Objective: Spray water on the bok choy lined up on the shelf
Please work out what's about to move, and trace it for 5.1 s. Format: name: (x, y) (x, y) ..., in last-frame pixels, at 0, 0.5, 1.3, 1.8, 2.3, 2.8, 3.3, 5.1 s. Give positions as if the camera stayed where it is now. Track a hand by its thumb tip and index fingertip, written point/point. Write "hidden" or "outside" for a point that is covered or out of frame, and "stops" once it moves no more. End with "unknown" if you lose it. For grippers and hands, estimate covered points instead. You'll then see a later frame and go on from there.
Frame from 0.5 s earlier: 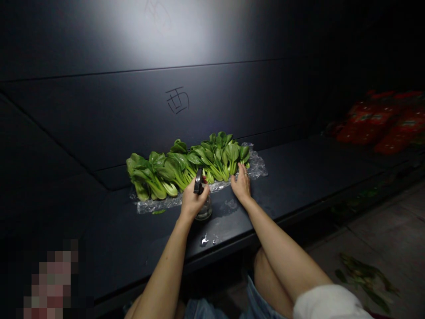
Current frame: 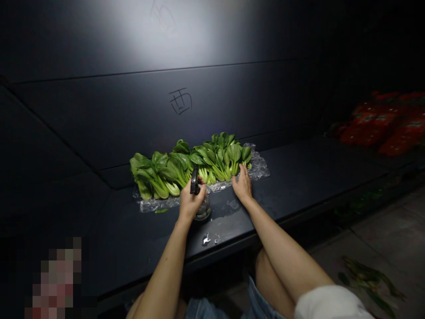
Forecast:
clear spray bottle with black trigger head: (200, 200) (195, 203) (180, 205) (174, 206) (166, 207) (154, 211) (148, 211) hidden
left hand: (205, 185)/(203, 180) (199, 186)/(197, 182) (182, 188)/(180, 184) (176, 188)/(173, 184) (164, 191)/(162, 188) (153, 194)/(148, 190) (144, 196)/(140, 192) unknown
right hand: (235, 176)/(239, 164) (234, 176)/(238, 164) (226, 178)/(230, 165) (223, 178)/(226, 166) (220, 179)/(223, 166) stops

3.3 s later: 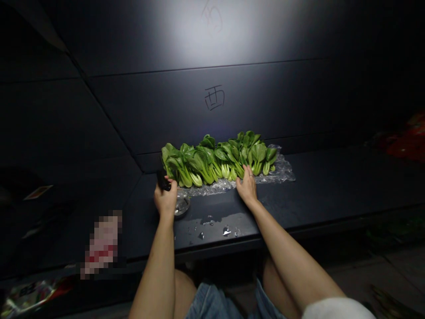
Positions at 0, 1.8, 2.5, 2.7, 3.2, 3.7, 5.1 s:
clear spray bottle with black trigger head: (174, 195) hidden (212, 197) (215, 198) (219, 195) (223, 193) (235, 192)
right hand: (238, 178)/(243, 165) (239, 178)/(243, 166) (239, 178)/(243, 166) (240, 177)/(244, 165) (251, 177)/(255, 164) (257, 177)/(262, 165) (259, 176)/(264, 164)

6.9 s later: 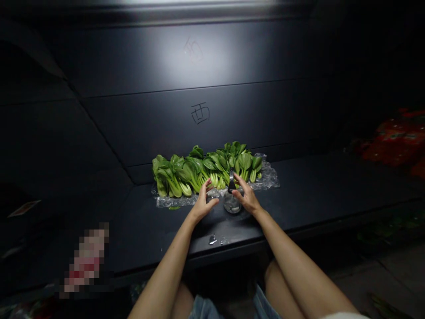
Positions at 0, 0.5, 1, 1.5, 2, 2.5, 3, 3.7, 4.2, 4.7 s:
left hand: (219, 198)/(210, 179) (208, 199)/(202, 183) (202, 199)/(197, 185) (198, 194)/(185, 177) (192, 196)/(167, 171) (190, 205)/(169, 183) (136, 214)/(116, 220) (129, 219)/(131, 224) (179, 194)/(178, 198) (171, 176)/(178, 206)
right hand: (232, 190)/(232, 173) (225, 188)/(226, 179) (225, 185)/(228, 178) (237, 183)/(254, 160) (205, 192)/(217, 161) (204, 198)/(214, 170) (208, 194)/(215, 175) (209, 195)/(213, 178) (207, 200)/(205, 198) (225, 169)/(224, 197)

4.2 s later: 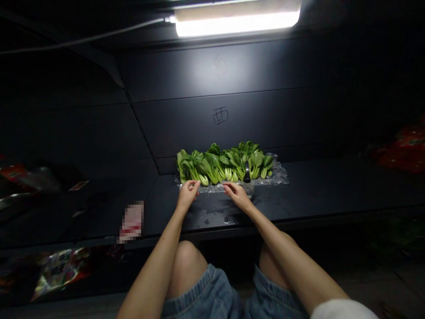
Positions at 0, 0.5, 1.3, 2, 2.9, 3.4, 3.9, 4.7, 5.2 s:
clear spray bottle with black trigger head: (246, 183) (246, 183) (246, 183) (247, 184) (266, 187) (267, 187) (267, 187) (262, 187) (260, 186)
left hand: (201, 180)/(199, 184) (197, 164)/(202, 187) (206, 171)/(220, 189) (215, 184)/(216, 188) (214, 185)/(214, 188) (214, 186)/(213, 189) (211, 186)/(212, 187) (210, 187)/(210, 190) (207, 187)/(205, 193)
right hand: (224, 186)/(221, 186) (241, 160)/(239, 184) (252, 173)/(249, 175) (241, 179)/(243, 172) (262, 171)/(260, 174) (261, 171)/(260, 176) (261, 172)/(260, 176) (253, 175)/(253, 175) (251, 175)/(250, 174)

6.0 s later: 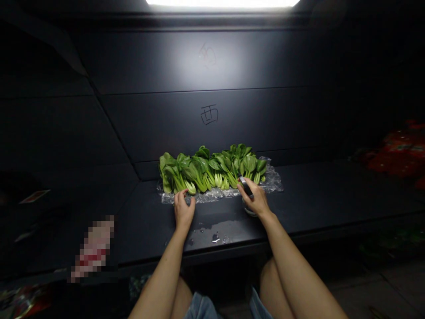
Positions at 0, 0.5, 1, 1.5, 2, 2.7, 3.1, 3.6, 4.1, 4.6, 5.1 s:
clear spray bottle with black trigger head: (250, 197) (247, 197) (242, 198) (239, 198) (236, 196) (234, 194) (235, 196) (230, 198) (226, 199) (220, 198) (217, 201)
right hand: (239, 185)/(238, 181) (234, 186)/(234, 183) (229, 187)/(229, 184) (226, 188)/(226, 183) (222, 188)/(222, 182) (221, 184)/(219, 181) (221, 187)/(219, 183) (218, 191)/(216, 186) (215, 193)/(211, 188) (210, 192)/(207, 186) (205, 189)/(204, 188)

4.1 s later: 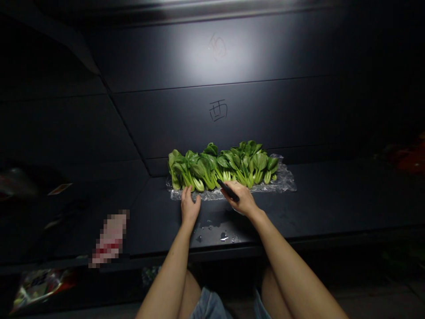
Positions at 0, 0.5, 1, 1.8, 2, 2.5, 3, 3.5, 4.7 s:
clear spray bottle with black trigger head: (235, 198) (229, 196) (226, 199) (219, 200) (216, 201) (215, 200) (211, 200) stops
left hand: (197, 195)/(192, 186) (196, 194)/(192, 186) (196, 194)/(192, 186) (192, 195)/(189, 186) (191, 194)/(187, 186) (186, 195)/(182, 188) (184, 195)/(181, 187) (181, 196)/(179, 188) (179, 195)/(180, 188)
right hand: (223, 191)/(220, 186) (219, 190)/(215, 184) (213, 187)/(212, 185) (205, 190)/(205, 188) (203, 190)/(203, 187) (201, 190)/(202, 190) (197, 191)/(197, 189) (192, 194)/(191, 188) (193, 192)/(192, 189)

